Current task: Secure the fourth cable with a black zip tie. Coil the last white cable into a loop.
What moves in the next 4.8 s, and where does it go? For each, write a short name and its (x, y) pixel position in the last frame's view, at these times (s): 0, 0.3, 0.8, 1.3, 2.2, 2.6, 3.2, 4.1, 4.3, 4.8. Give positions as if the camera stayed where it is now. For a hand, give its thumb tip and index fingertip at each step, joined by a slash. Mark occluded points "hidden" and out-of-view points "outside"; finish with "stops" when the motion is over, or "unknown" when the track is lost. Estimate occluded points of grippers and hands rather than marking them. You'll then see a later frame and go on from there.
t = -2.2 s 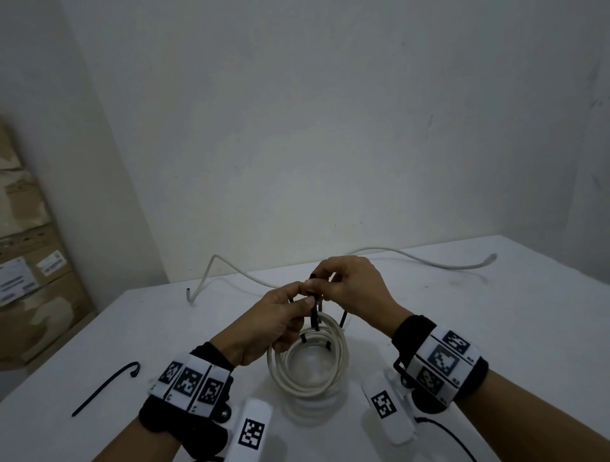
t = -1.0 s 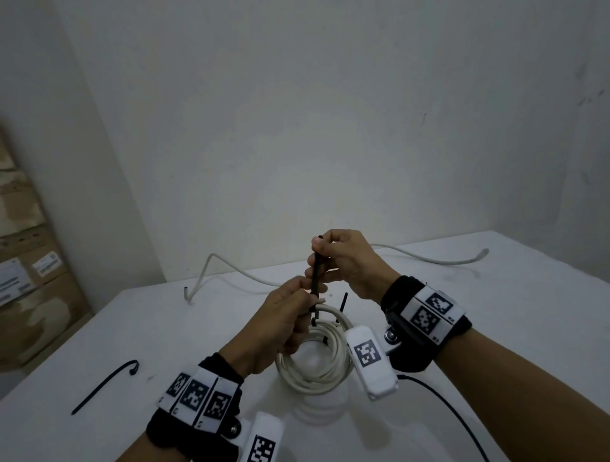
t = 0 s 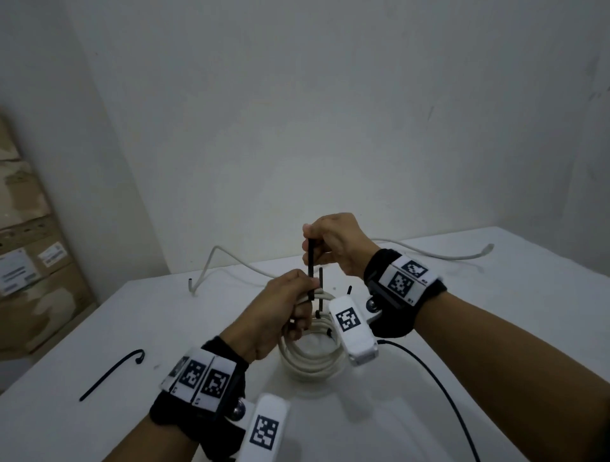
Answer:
small coiled white cable: (310, 331) (301, 302) (285, 306) (280, 313) (289, 312) (298, 307) (313, 340) stops
black zip tie: (311, 267) (281, 238) (255, 241) (258, 246) (271, 242) (279, 257) (295, 299) stops
left hand: (317, 279)/(310, 292) (293, 254)/(302, 265) (270, 259)/(274, 268) (268, 265)/(274, 274) (282, 260)/(287, 271) (283, 270)/(285, 289) (289, 332)/(292, 333) (269, 290)/(262, 302) (264, 273)/(260, 280) (258, 271)/(259, 250)
right hand: (305, 230)/(308, 237) (298, 238)/(299, 258) (299, 270)/(297, 295) (298, 274)/(294, 283) (278, 238)/(283, 259) (315, 290)/(315, 295) (334, 318)/(327, 319) (330, 289)/(338, 291) (337, 268)/(338, 270) (336, 254)/(327, 241)

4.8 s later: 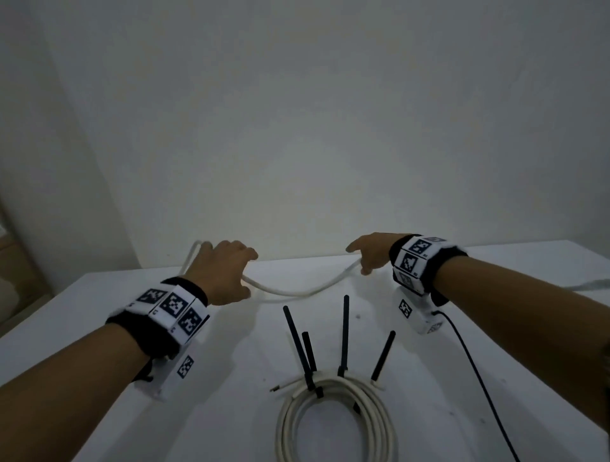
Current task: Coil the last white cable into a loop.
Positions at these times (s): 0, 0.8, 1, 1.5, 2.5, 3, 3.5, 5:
long white cable: (329, 283) (310, 126) outside hidden (248, 269) (1, 264) (232, 322) (71, 359)
left hand: (252, 286)/(256, 254) (193, 156)/(151, 177) (155, 118)/(124, 148) unknown
right hand: (363, 266)/(350, 245) (414, 102)/(442, 134) outside unknown

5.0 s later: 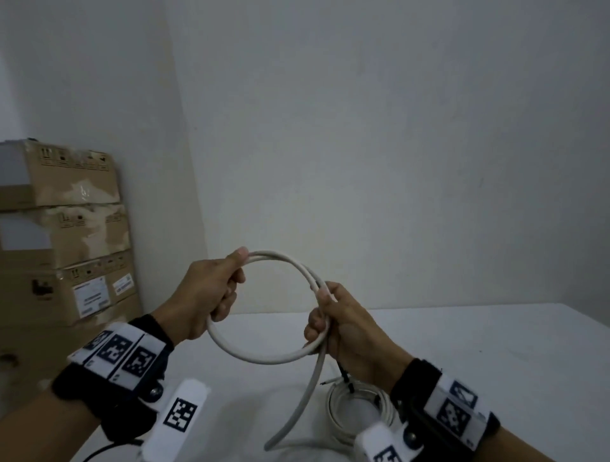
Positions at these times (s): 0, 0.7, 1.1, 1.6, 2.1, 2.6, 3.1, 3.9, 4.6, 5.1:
long white cable: (269, 310) (257, 298) (348, 294) (405, 309) (425, 318) (432, 294) (438, 333) (445, 321) (456, 320) (427, 303)
left hand: (247, 245)/(241, 277) (215, 220)/(208, 259) (256, 233)/(256, 259) (365, 225)/(369, 255) (383, 258)/(378, 276) (378, 270)/(368, 281) (381, 297)/(379, 299) (405, 289)/(388, 295) (420, 311)/(419, 315) (394, 288)/(374, 295)
right hand: (315, 289)/(311, 293) (300, 265)/(309, 281) (381, 261)/(398, 278) (427, 246)/(431, 279) (474, 279)/(459, 290) (490, 280)/(481, 281) (461, 280)/(476, 301) (496, 273)/(506, 291) (533, 281)/(516, 295) (473, 273)/(477, 299)

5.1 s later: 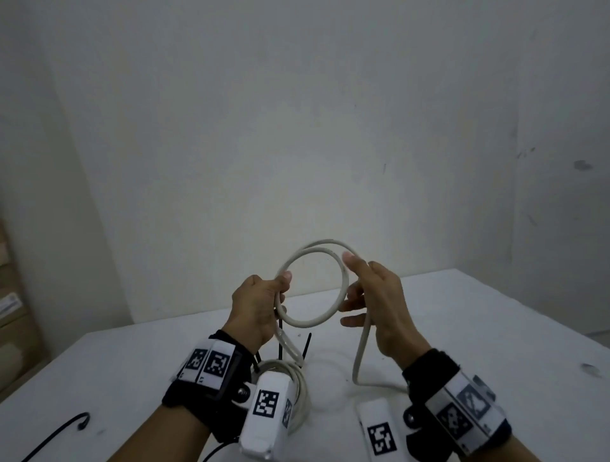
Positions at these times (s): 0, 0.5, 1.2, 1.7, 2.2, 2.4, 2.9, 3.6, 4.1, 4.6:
long white cable: (315, 286) (308, 283) (290, 280) (291, 297) (304, 277) (308, 292) (312, 281) (290, 235) (316, 236) (312, 239)
left hand: (290, 275)/(269, 285) (281, 267)/(277, 272) (267, 247)/(271, 245) (281, 255)/(280, 244) (278, 254)/(278, 250) (287, 257)/(285, 251) (292, 248)/(285, 258) (251, 205)/(248, 223) (289, 199)/(282, 215) (283, 211)/(278, 225)
right hand: (346, 253)/(353, 277) (334, 274)/(330, 265) (319, 243)/(327, 275) (304, 241)/(299, 265) (355, 247)/(335, 264) (330, 252)/(321, 276) (339, 251)/(335, 266) (325, 319)/(336, 276) (328, 372)/(325, 359) (341, 367)/(372, 355)

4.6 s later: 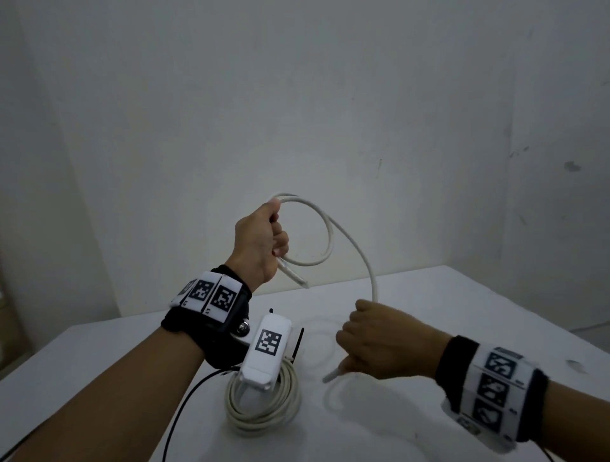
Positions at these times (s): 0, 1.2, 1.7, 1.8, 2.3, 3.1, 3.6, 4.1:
long white cable: (308, 233) (324, 323) (294, 364) (285, 353) (299, 326) (292, 331) (282, 304) (283, 301)
left hand: (278, 203)/(273, 218) (307, 296)/(317, 316) (298, 307)/(283, 328) (285, 296)/(271, 316) (268, 281)/(266, 305) (278, 278)/(273, 298) (253, 256)/(248, 276) (250, 258)/(244, 281)
right hand: (334, 363)/(366, 351) (324, 252)/(326, 256) (297, 264)/(296, 279) (290, 273)/(313, 293) (303, 259)/(331, 282) (300, 283)/(314, 307) (328, 275)/(330, 288) (324, 277)/(305, 304)

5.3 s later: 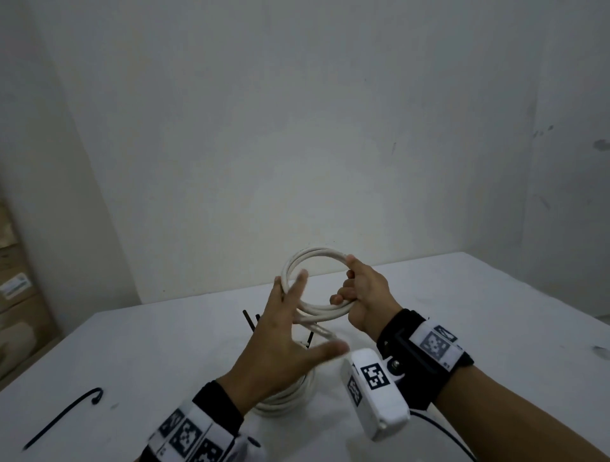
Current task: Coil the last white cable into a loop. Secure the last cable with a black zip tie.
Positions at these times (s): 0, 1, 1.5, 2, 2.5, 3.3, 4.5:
long white cable: (318, 286) (237, 351) outside (176, 457) (142, 442) outside (172, 390)
black zip tie: (63, 412) (63, 412) (63, 412) (63, 412) (63, 412) (63, 412) (186, 306)
left hand: (346, 346)/(307, 270) (218, 353)/(185, 329) (175, 431)/(139, 427) (187, 421)/(164, 422) (130, 377)/(146, 405) (19, 409)/(16, 451) (174, 337)/(173, 367)
right hand: (345, 255)/(347, 272) (220, 308)/(208, 265) (180, 406)/(154, 389) (189, 396)/(165, 382) (155, 390)/(137, 386) (68, 383)/(60, 387) (187, 335)/(193, 341)

